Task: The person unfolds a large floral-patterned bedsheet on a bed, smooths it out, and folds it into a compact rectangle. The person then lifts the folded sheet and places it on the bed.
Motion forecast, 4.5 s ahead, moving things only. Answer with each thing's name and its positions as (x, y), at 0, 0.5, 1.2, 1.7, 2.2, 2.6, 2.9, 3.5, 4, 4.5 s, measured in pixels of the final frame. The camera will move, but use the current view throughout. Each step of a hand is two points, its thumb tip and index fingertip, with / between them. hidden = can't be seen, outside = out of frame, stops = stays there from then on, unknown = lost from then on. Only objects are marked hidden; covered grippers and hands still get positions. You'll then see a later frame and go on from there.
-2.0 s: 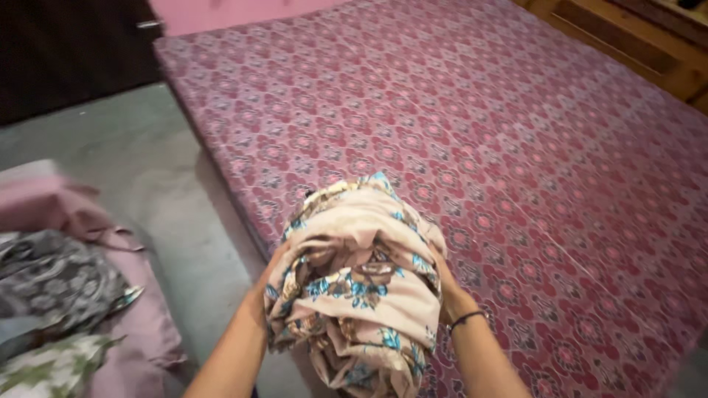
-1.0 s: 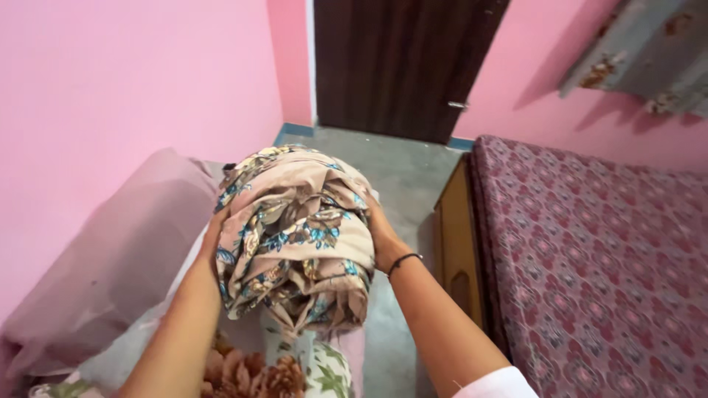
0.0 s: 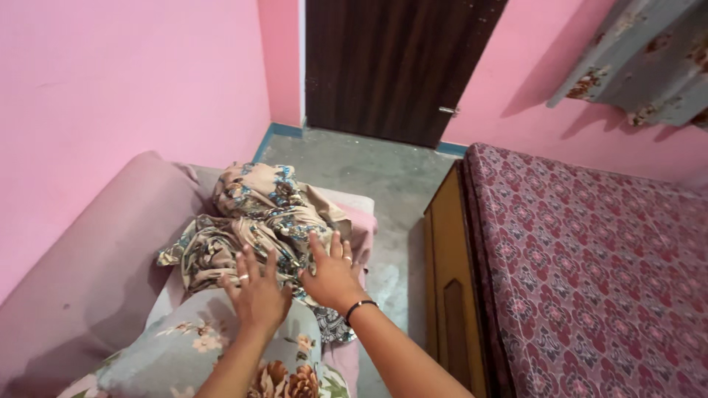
left hand: (290, 286)/(270, 248) (359, 274)/(342, 223) outside/(653, 378) outside unknown
right hand: (301, 274)/(314, 231) (367, 279)/(389, 233) outside outside unknown

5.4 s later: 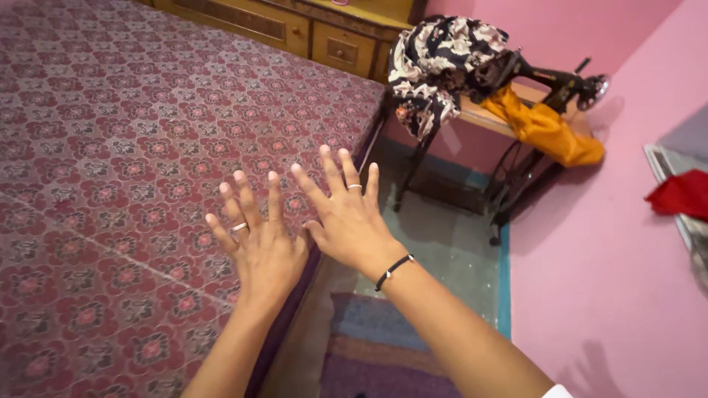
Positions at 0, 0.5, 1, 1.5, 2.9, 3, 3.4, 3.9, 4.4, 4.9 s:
large black floral bedsheet: (445, 66) (445, 66) (445, 66) (445, 66) (439, 71) (437, 72) (438, 68) (440, 63) (415, 79) (394, 87)
left hand: (304, 230)/(268, 176) (368, 160)/(338, 122) (384, 92)/(363, 54) (410, 55)/(393, 21) (453, 23)/outside (451, 31)/(440, 6) (413, 29)/(417, 24) (435, 35)/(412, 12) (390, 38)/(385, 35) (370, 38)/(359, 33)
right hand: (309, 228)/(296, 167) (381, 165)/(364, 120) (394, 95)/(383, 56) (420, 64)/(410, 31) (465, 22)/(464, 20) (457, 18)/(454, 17) (450, 12)/outside (432, 9)/(425, 7) (442, 37)/(432, 9) (409, 50)/(405, 47)

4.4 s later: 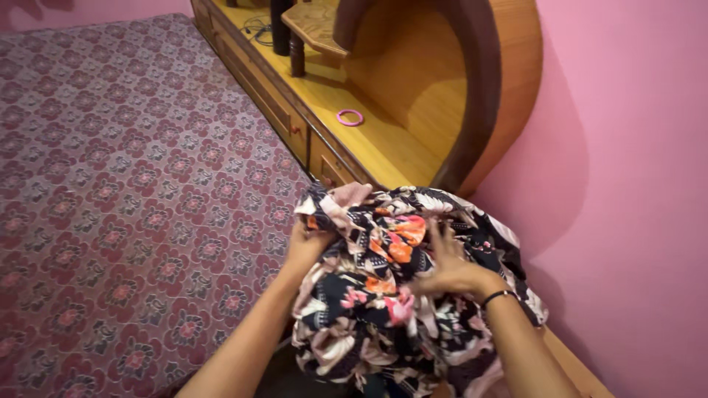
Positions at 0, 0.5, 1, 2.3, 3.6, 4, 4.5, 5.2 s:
large black floral bedsheet: (404, 287) (366, 276) (194, 198) (142, 219) outside outside outside outside
left hand: (331, 234)/(328, 223) (286, 223)/(277, 207) (24, 142)/outside (125, 253)/(136, 236) outside outside outside outside
right hand: (409, 295)/(437, 220) (377, 259)/(381, 245) (228, 141)/(226, 132) (183, 234)/(174, 234) (13, 109)/outside outside outside outside

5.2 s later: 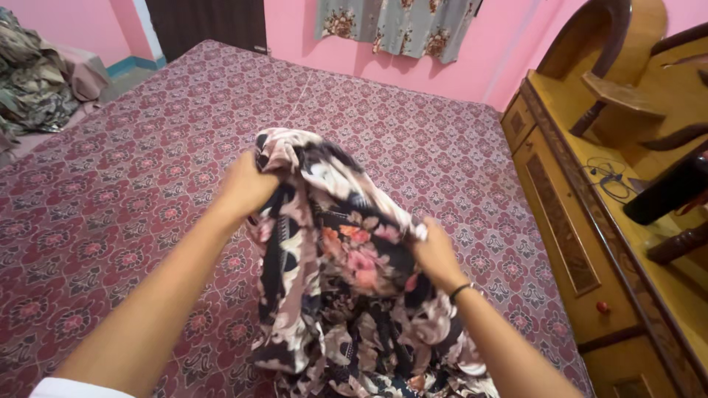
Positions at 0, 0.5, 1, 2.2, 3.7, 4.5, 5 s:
large black floral bedsheet: (348, 276) (331, 287) (294, 264) (309, 275) (352, 329) stops
black floral pillowcase: hidden hidden hidden hidden (434, 224) outside outside
left hand: (290, 177)/(277, 151) (303, 158)/(303, 144) (187, 142)/(188, 129) (203, 110)/(211, 103) (402, 226)/(416, 224) outside outside
right hand: (409, 239)/(412, 231) (343, 243)/(362, 187) (372, 278)/(382, 240) (437, 261)/(453, 262) (523, 223)/(496, 216) outside outside

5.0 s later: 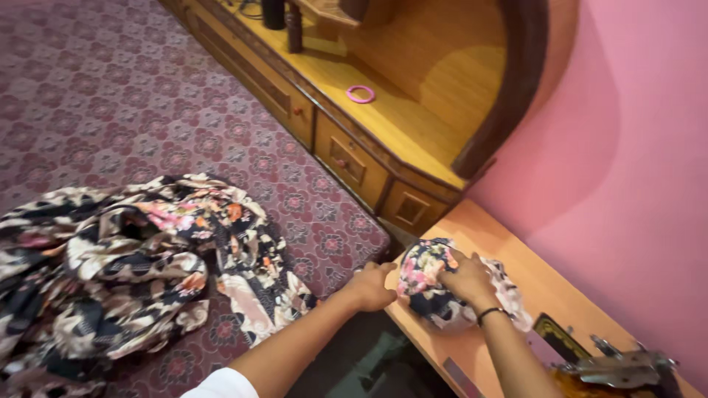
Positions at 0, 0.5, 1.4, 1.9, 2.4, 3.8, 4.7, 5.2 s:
large black floral bedsheet: (133, 271) (89, 305) (82, 287) (47, 293) outside outside outside (29, 278)
black floral pillowcase: (454, 287) (426, 280) (426, 280) (426, 280) (426, 280) (426, 280) hidden hidden
black floral pillowcase: hidden hidden hidden hidden (168, 194) (476, 253) (478, 276) (478, 276)
left hand: (394, 296)/(393, 263) (223, 305)/(219, 277) (21, 277)/(31, 279) outside (62, 212)/(32, 162) (451, 244)/(434, 196) (318, 256)/(298, 209) (156, 278)/(120, 249)
right hand: (436, 277)/(449, 248) (241, 270)/(241, 236) (118, 249)/(121, 230) (89, 299)/(108, 293) (34, 112)/(40, 124) (499, 213)/(506, 211) (321, 230)/(334, 195) (191, 277)/(186, 259)

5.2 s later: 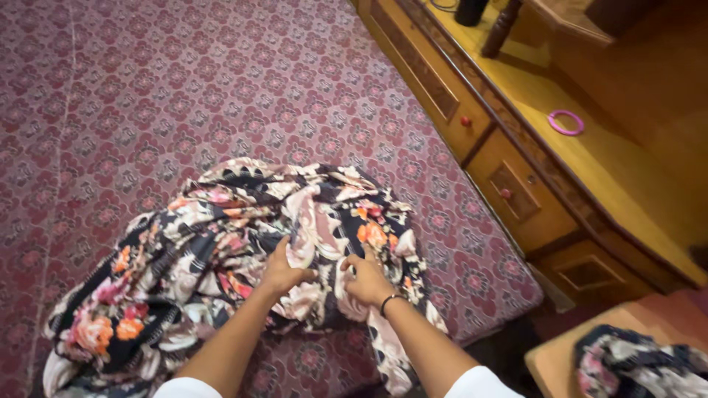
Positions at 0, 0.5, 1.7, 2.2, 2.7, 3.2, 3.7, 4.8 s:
large black floral bedsheet: (243, 265) (224, 218) (229, 214) (303, 190) (313, 187) (286, 197) (261, 224) (244, 231)
left hand: (314, 274)/(287, 235) (342, 215)/(344, 218) (335, 158)/(336, 118) (335, 80)/(332, 79) (363, 107)/(368, 113) (175, 15)/(177, 15) (327, 150)/(326, 102) (289, 153)/(269, 69)
right hand: (346, 284)/(343, 264) (327, 231)/(333, 187) (330, 152)/(323, 131) (387, 163)/(382, 168) (376, 138)/(368, 131) (381, 234)/(376, 221) (334, 112)/(329, 101) (308, 141)/(310, 138)

